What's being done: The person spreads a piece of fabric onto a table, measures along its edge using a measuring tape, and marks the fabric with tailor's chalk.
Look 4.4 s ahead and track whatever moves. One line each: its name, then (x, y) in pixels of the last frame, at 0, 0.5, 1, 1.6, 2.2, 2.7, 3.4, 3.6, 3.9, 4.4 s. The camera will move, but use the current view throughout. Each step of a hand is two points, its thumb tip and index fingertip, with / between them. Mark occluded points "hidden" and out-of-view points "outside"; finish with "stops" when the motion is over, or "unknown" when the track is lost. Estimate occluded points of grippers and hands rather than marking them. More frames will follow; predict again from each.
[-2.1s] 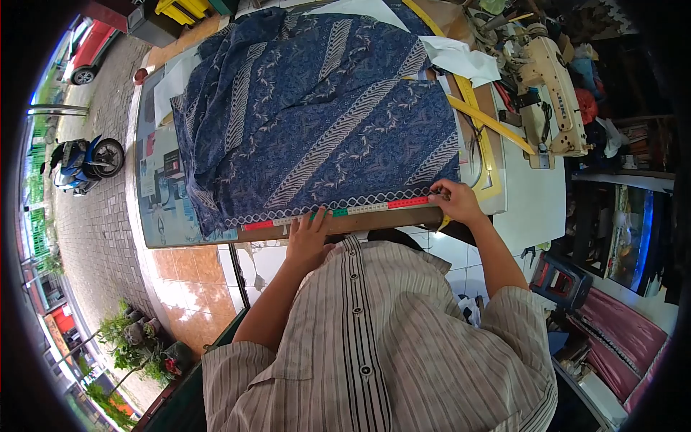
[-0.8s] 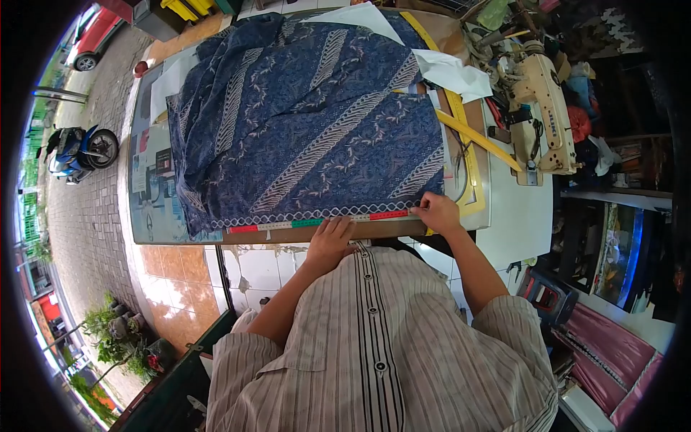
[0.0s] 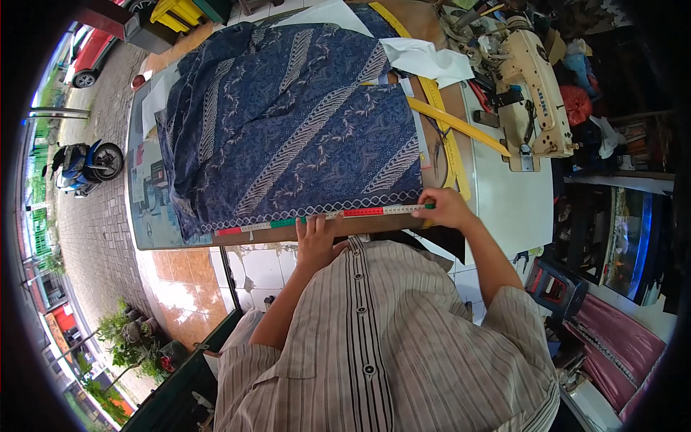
right hand: (416, 214)/(423, 206) (452, 200)/(462, 197) (452, 199)/(462, 196) (452, 200)/(462, 196) (453, 196)/(462, 192) stops

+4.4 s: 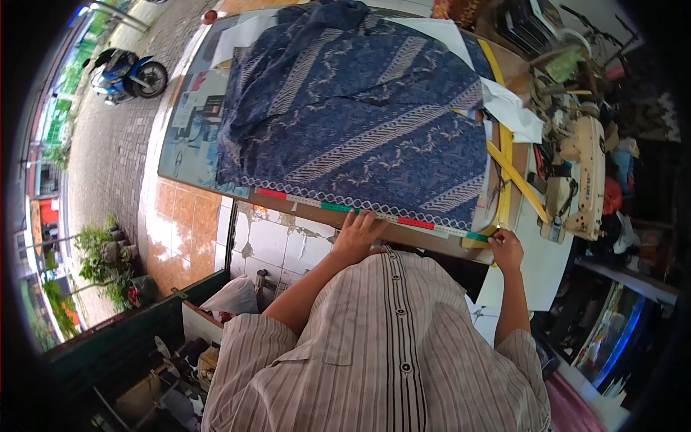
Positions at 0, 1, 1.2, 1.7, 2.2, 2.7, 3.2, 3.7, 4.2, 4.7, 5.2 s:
multicolored measuring tape: (401, 220) (379, 215) (380, 215) (382, 217) (382, 215) (384, 201) (405, 209) (461, 221) (404, 205) (360, 195) (367, 198)
left hand: (383, 251)/(386, 219) (292, 211)/(273, 195) (293, 210)/(273, 194) (290, 205)/(272, 192) (289, 203)/(272, 189) (288, 193)/(273, 180) (281, 195)/(272, 181) (276, 198)/(269, 180) (275, 201)/(272, 182) (271, 206)/(268, 183) (283, 226)/(286, 215)
right hand: (491, 241)/(497, 237) (493, 240)/(499, 237) (494, 240)/(499, 237) (493, 240)/(500, 238) (495, 239)/(500, 237) (499, 229)/(503, 229) (515, 238)/(518, 234) (594, 259)/(598, 254) (456, 217)/(459, 213) (316, 189)/(322, 188) (316, 188)/(321, 188)

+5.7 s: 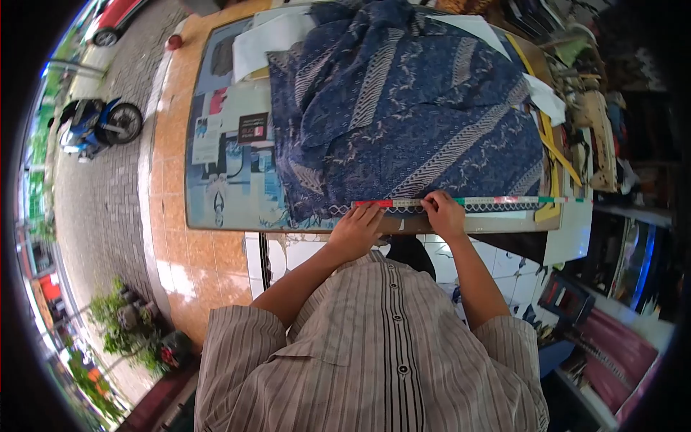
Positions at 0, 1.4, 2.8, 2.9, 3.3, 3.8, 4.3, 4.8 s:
white tailor's chalk: hidden (394, 210) (404, 224) (405, 224) (433, 222) (436, 216) (440, 211) (431, 207)
left hand: (380, 235)/(382, 212) (374, 229)/(386, 205) (373, 227)/(389, 202) (372, 227)/(389, 202) (378, 228)/(390, 203) (394, 223)/(395, 203) (408, 223)/(422, 205) (408, 220)/(423, 205)
right hand: (424, 202)/(429, 201) (394, 211)/(400, 212) (399, 231)/(404, 235) (404, 230)/(408, 232) (428, 225)/(433, 222) (437, 219)/(442, 214) (439, 215)/(442, 212) (430, 210)/(433, 210)

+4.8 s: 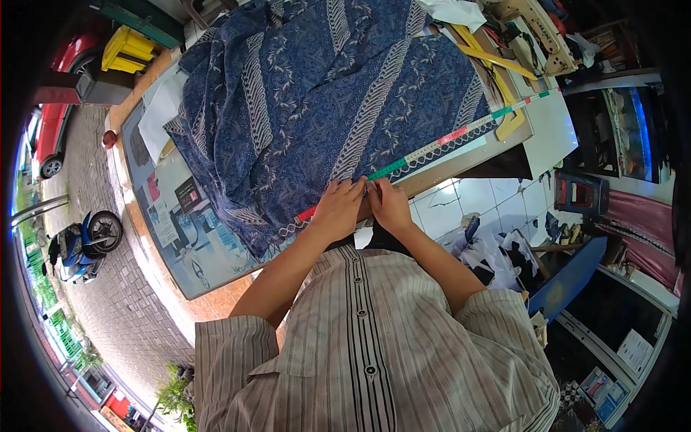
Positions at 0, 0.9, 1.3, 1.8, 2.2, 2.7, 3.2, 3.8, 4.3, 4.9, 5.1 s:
multicolored measuring tape: (423, 150) (423, 152) (434, 146) (465, 130) (467, 130) (466, 130) (489, 120) (479, 127) (468, 148) (468, 185) (467, 185)
white tailor's chalk: (369, 185) (382, 188) (408, 171) (436, 154) (434, 155) (432, 156) hidden hidden (419, 166) (408, 168) (407, 169)
left hand: (352, 210)/(360, 188) (349, 202)/(358, 184) (353, 196)/(352, 190) (433, 200)/(426, 188) (418, 197)/(395, 176) (414, 199)/(389, 176) (417, 199)/(390, 174) (416, 201)/(394, 173) (409, 205)/(395, 172) stops
right hand: (370, 189)/(374, 187) (384, 191)/(387, 186) (373, 191)/(371, 182) (437, 158)/(436, 152) (435, 159)/(434, 155) (431, 161)/(431, 156) (463, 142)/(462, 139) (473, 135)/(475, 131) (420, 172)/(423, 167) (406, 173)/(411, 169) (405, 173)/(411, 169)

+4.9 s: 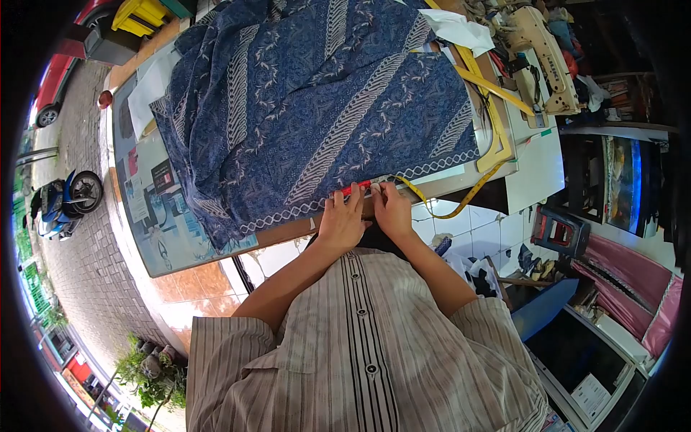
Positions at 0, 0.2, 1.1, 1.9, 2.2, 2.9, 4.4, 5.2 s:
multicolored measuring tape: (434, 214) (433, 214) (442, 215) (485, 160) (483, 155) stops
white tailor's chalk: (376, 187) (375, 187) (401, 208) hidden hidden hidden (437, 188) hidden
left hand: (366, 224)/(360, 188) (366, 224)/(360, 187) (366, 227)/(364, 184) (372, 211)/(368, 199) (373, 208)/(374, 197) (392, 199)/(403, 173) stops
right hand: (373, 191)/(379, 188) (372, 191)/(378, 188) (395, 211)/(401, 212) (447, 167)/(449, 165) (446, 163)/(448, 162) (448, 162)/(450, 160) (435, 193)/(439, 192) (416, 180)/(417, 178)

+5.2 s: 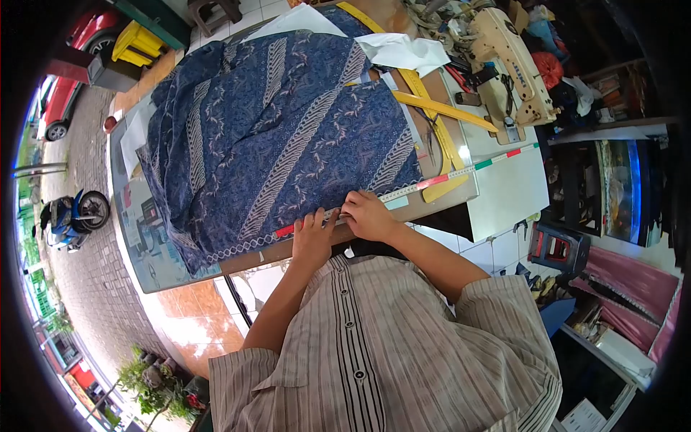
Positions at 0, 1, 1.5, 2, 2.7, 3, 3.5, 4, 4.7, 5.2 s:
multicolored measuring tape: (421, 185) (456, 174) (457, 171) (438, 176) (433, 177) (432, 176) (431, 175) (429, 174) (446, 174) (434, 194)
white tailor's chalk: hidden hidden hidden (401, 186) (382, 200) (382, 199) (382, 198) (380, 197) (397, 198) hidden
left hand: (326, 235)/(335, 211) (382, 238)/(376, 210) (381, 232)/(367, 205) (384, 230)/(370, 199) (377, 231)/(373, 199) (376, 230)/(371, 197) (372, 226)/(370, 196) (371, 226)/(370, 196) (358, 206)/(359, 196) (360, 217)/(353, 213)
right hand: (347, 217)/(348, 215) (416, 185)/(418, 180) (412, 185)/(414, 181) (401, 188)/(405, 187) (382, 203)/(387, 201) (382, 203)/(387, 203) (381, 202)/(387, 201) (379, 201)/(386, 200) (397, 202)/(399, 196) (378, 225)/(380, 221)

